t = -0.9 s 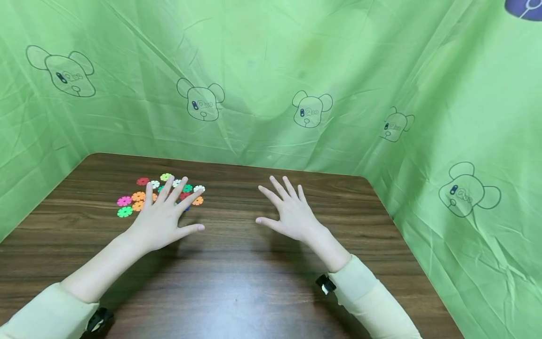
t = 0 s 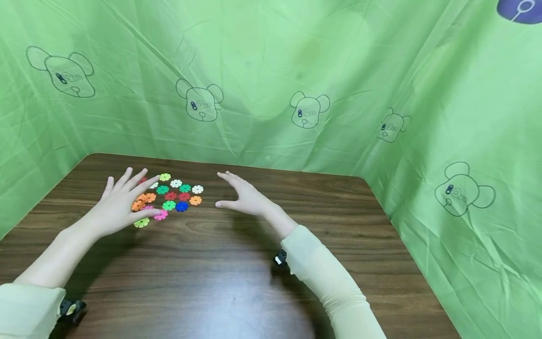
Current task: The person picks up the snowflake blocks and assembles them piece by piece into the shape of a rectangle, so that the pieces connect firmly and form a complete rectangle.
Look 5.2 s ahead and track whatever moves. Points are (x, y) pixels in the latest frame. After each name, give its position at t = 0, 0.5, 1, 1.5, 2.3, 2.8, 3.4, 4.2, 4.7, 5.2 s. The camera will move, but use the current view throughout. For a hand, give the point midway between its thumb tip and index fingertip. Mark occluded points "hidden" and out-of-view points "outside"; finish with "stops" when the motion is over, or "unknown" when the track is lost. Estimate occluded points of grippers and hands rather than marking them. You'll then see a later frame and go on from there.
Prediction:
orange snowflake block: (196, 200) (196, 200) (196, 200) (196, 200) (197, 208) (204, 208) (221, 203) (256, 196) (263, 196) (259, 203)
orange snowflake block: (140, 198) (140, 198) (140, 198) (140, 198) (138, 201) (138, 202) (137, 200) (170, 187) (202, 194) (227, 199)
left hand: (154, 195) (136, 195) (131, 198) (131, 205) (131, 201) (132, 201) (132, 197) (167, 187) (199, 193) (226, 199)
right hand: (214, 189) (201, 192) (199, 198) (195, 203) (194, 209) (201, 207) (218, 201) (253, 195) (263, 194) (258, 200)

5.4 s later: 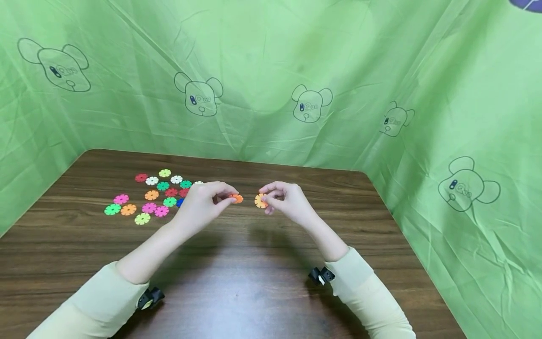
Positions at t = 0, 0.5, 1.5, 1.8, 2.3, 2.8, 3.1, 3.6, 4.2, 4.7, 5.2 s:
orange snowflake block: (261, 201) (259, 202) (261, 208) (262, 209) (263, 215) (266, 217) (278, 213) (286, 209) (284, 206) (282, 204) (279, 206)
orange snowflake block: (237, 199) (248, 201) (253, 205) (256, 206) (256, 211) (257, 215) (269, 210) (276, 205) (275, 201) (273, 198) (269, 197)
left hand: (235, 199) (245, 202) (249, 206) (251, 207) (253, 210) (248, 211) (225, 205) (190, 195) (181, 202) (181, 203) (184, 198)
right hand: (258, 198) (257, 200) (258, 204) (258, 204) (258, 208) (263, 211) (274, 208) (281, 202) (276, 201) (271, 197) (266, 198)

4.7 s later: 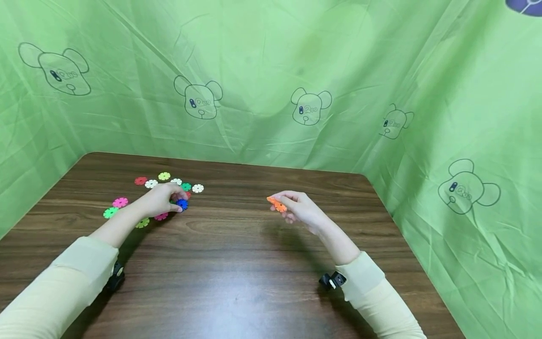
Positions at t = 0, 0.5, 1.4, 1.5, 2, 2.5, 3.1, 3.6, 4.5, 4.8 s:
orange snowflake block: (281, 207) (278, 209) (270, 203) (268, 203) (263, 207) stops
orange snowflake block: (273, 201) (269, 200) (260, 196) (258, 196) (252, 201) (249, 205) (249, 207) (248, 208) (251, 207) (253, 209)
blue snowflake block: (182, 204) (185, 203) (214, 198) (216, 197) (231, 200) (237, 205) (236, 207) (235, 207) (240, 206) (242, 207)
left hand: (181, 206) (184, 201) (211, 194) (214, 194) (229, 198) (236, 203) (236, 203) (235, 204) (240, 203) (243, 204)
right hand: (271, 200) (266, 201) (257, 197) (256, 198) (250, 202) (247, 208) stops

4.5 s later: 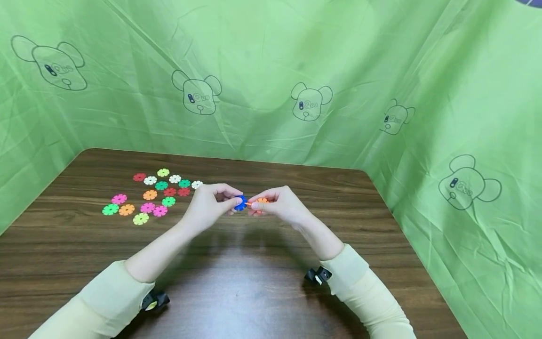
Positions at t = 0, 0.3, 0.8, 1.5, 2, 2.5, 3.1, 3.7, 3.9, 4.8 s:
orange snowflake block: (263, 202) (263, 202) (266, 202) (283, 203) (291, 197) (296, 197) (291, 197) (291, 197) stops
orange snowflake block: (251, 203) (253, 205) (255, 204) (275, 198) (284, 195) (287, 197) (283, 197) (282, 197) (282, 197) (277, 198)
blue snowflake block: (240, 202) (242, 204) (246, 203) (266, 198) (276, 195) (276, 197) (272, 197) (271, 197) (271, 196) (266, 198)
pink snowflake block: (160, 211) (160, 211) (160, 211) (160, 211) (160, 211) (160, 211) (160, 211) (160, 209) (162, 208) (208, 196)
left hand: (239, 199) (243, 201) (242, 200) (200, 185) (168, 192) (158, 206) (156, 213) (156, 211) (158, 208) (206, 197)
right hand: (247, 206) (249, 207) (251, 205) (267, 194) (276, 191) (274, 197) (270, 199) (269, 199) (269, 199) (264, 199)

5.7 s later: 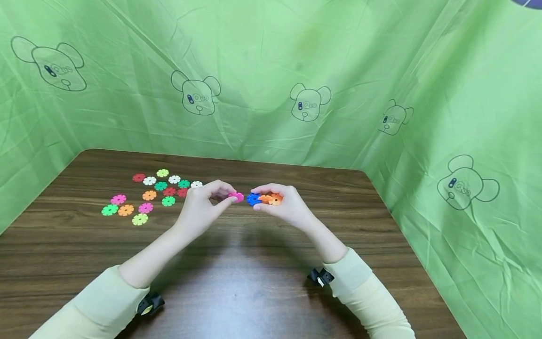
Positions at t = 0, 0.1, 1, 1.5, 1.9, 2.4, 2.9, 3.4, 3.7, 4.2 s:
orange snowflake block: (276, 199) (274, 200) (277, 200) (276, 201) (282, 201) (290, 198) (296, 197) stops
orange snowflake block: (266, 199) (264, 199) (266, 200) (266, 201) (272, 202) (281, 200) (288, 199) stops
blue snowflake block: (253, 200) (252, 200) (254, 200) (254, 202) (261, 202) (270, 199) (278, 197) stops
pink snowflake block: (237, 197) (240, 197) (244, 200) (246, 200) (250, 202) (259, 199) (267, 196) (271, 194) stops
left hand: (235, 198) (237, 199) (242, 200) (243, 201) (234, 197) (200, 195) (158, 203) (140, 218) stops
right hand: (251, 201) (250, 201) (251, 202) (251, 203) (259, 203) (268, 201) (275, 199) stops

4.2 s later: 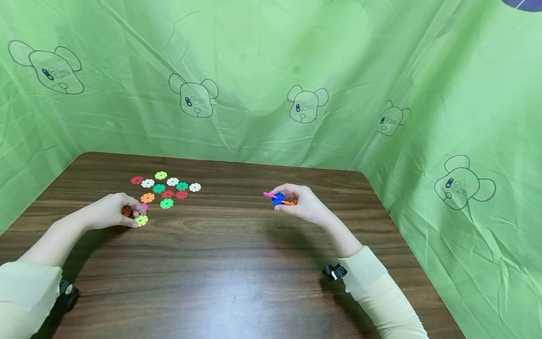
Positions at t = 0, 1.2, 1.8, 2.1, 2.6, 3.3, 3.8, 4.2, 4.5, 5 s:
orange snowflake block: (294, 200) hidden hidden hidden hidden hidden hidden (274, 223) (275, 221) (280, 222)
orange snowflake block: (287, 202) hidden hidden hidden (276, 201) (269, 204) hidden hidden hidden (273, 215)
blue snowflake block: (278, 199) (281, 194) (276, 195) (273, 196) (265, 199) (258, 203) (259, 204) (258, 205) (258, 209) (266, 209)
pink snowflake block: (269, 195) (270, 193) (264, 196) (261, 195) (253, 199) (247, 205) (248, 206) (247, 206) (249, 205) (260, 201)
yellow-green snowflake block: (141, 220) (162, 197) (189, 189) (206, 189) (225, 195) (235, 202) (237, 204) (237, 203) (238, 202) (252, 193)
left hand: (137, 223) (160, 194) (185, 187) (200, 188) (220, 194) (232, 202) (236, 202) (236, 201) (231, 196) (202, 182)
right hand: (271, 203) (268, 197) (263, 198) (259, 198) (251, 201) (244, 207) (244, 208) (244, 208) (245, 206) (257, 200)

